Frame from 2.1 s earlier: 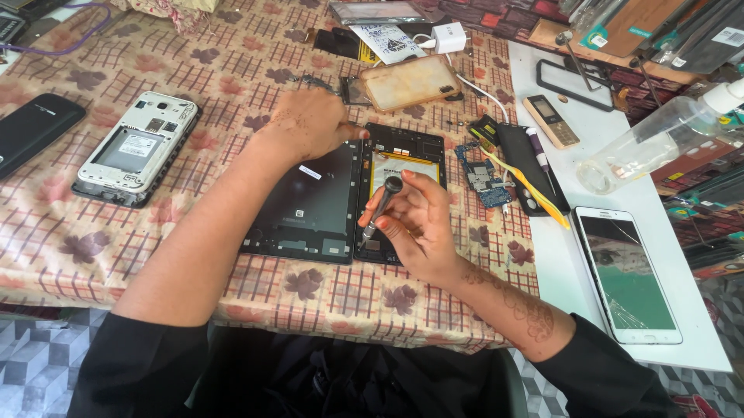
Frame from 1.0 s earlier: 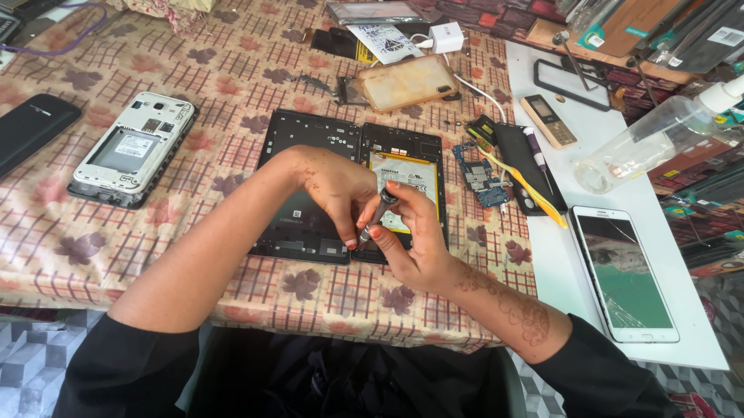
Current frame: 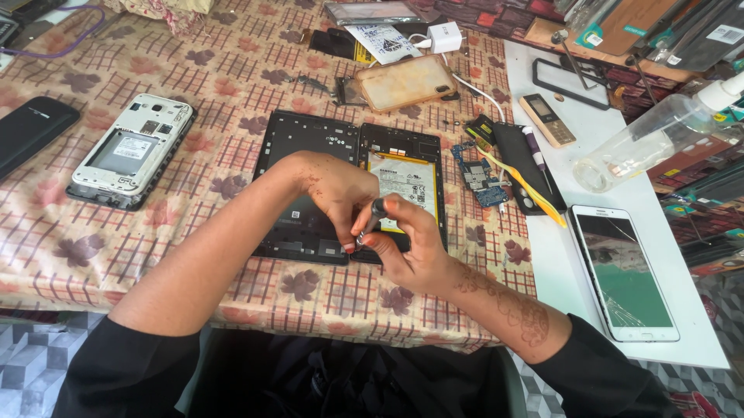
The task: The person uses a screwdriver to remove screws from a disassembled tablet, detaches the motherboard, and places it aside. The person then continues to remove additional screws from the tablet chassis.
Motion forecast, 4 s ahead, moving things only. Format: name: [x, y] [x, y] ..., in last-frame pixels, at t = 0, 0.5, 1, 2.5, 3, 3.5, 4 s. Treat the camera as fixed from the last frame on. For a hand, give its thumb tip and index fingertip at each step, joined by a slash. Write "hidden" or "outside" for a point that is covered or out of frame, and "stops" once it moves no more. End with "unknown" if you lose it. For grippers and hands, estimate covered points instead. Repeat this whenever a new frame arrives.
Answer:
silver precision screwdriver with black cap: [371, 222] [368, 222] [369, 220] [385, 211] [393, 206] [425, 148] [411, 160]
left hand: [345, 254]/[351, 238] [345, 257]/[350, 236] [347, 258]/[352, 235] [348, 254]/[357, 241] [351, 249]/[357, 242] [311, 178]/[315, 170] [322, 176]/[322, 169]
right hand: [362, 239]/[382, 201] [365, 238]/[379, 193] [368, 236]/[379, 191] [385, 217]/[404, 171] [394, 209]/[415, 166] [419, 160]/[431, 120] [396, 183]/[410, 137]

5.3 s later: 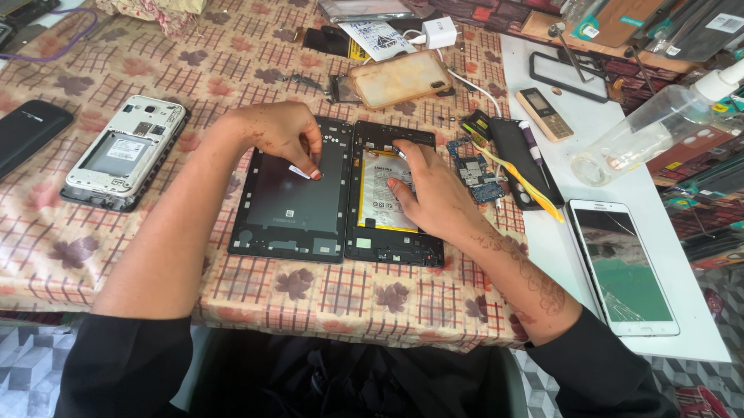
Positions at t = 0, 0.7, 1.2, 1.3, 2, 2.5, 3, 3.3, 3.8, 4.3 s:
silver precision screwdriver with black cap: [402, 156] [402, 157] [403, 158] [402, 158] [402, 162] [401, 161] [402, 161] [411, 156] [442, 68] [440, 72]
left hand: [314, 181]/[308, 168] [315, 182]/[311, 168] [315, 177]/[309, 163] [317, 175]/[312, 161] [302, 126]/[325, 111] [298, 132]/[324, 109] [297, 134]/[323, 113] [355, 114]/[366, 88] [588, 300]/[640, 295] [596, 389]/[657, 416]
right hand: [391, 183]/[400, 140] [378, 196]/[402, 143] [375, 205]/[399, 144] [375, 205]/[399, 146] [377, 205]/[397, 148] [377, 207]/[398, 150] [379, 206]/[398, 150] [414, 161]/[410, 134] [438, 73]/[448, 52] [442, 79]/[451, 62]

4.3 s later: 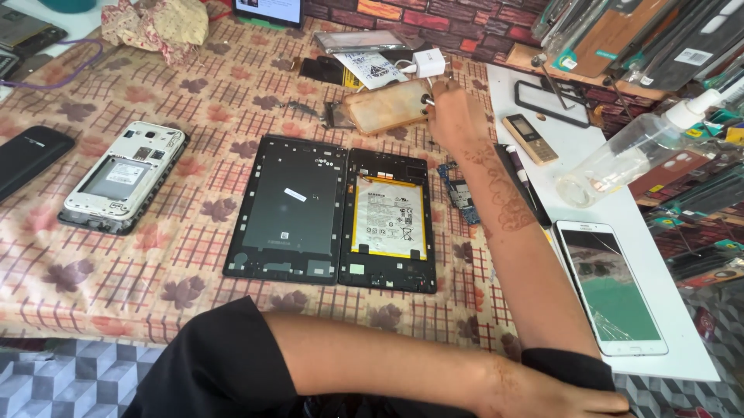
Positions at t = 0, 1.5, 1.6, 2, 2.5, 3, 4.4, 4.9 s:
small black plastic board cover: [400, 275] [400, 275] [400, 275] [400, 275] [400, 275] [415, 282] [409, 269] [404, 249]
left hand: [581, 413]/outside [387, 229]/[393, 161] [387, 231]/[398, 165] [398, 315]/[436, 270] [395, 313]/[431, 264] [404, 313]/[424, 265] [396, 306]/[410, 282] [393, 283]/[404, 260]
right hand: [431, 108]/[439, 93] [449, 199]/[473, 159] [450, 199]/[470, 157] [453, 196]/[468, 154] [449, 190]/[468, 154] [448, 185]/[468, 154] [445, 181]/[464, 159] [443, 182]/[462, 159]

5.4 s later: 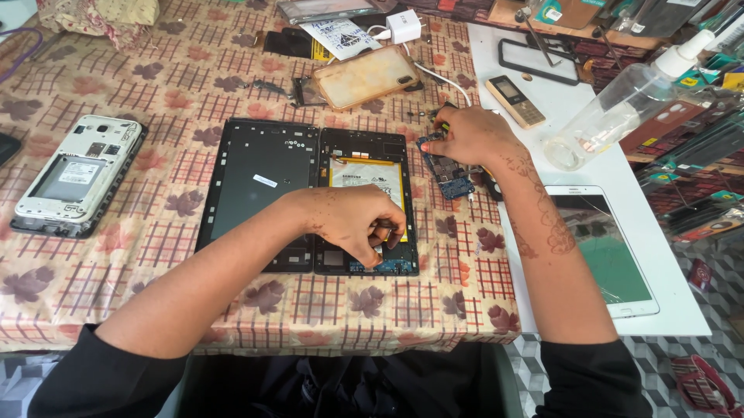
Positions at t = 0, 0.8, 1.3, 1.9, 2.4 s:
left hand: [370, 263]/[379, 249] [379, 266]/[387, 249] [376, 250]/[385, 253] [385, 271]/[386, 253] [388, 279]/[391, 257]

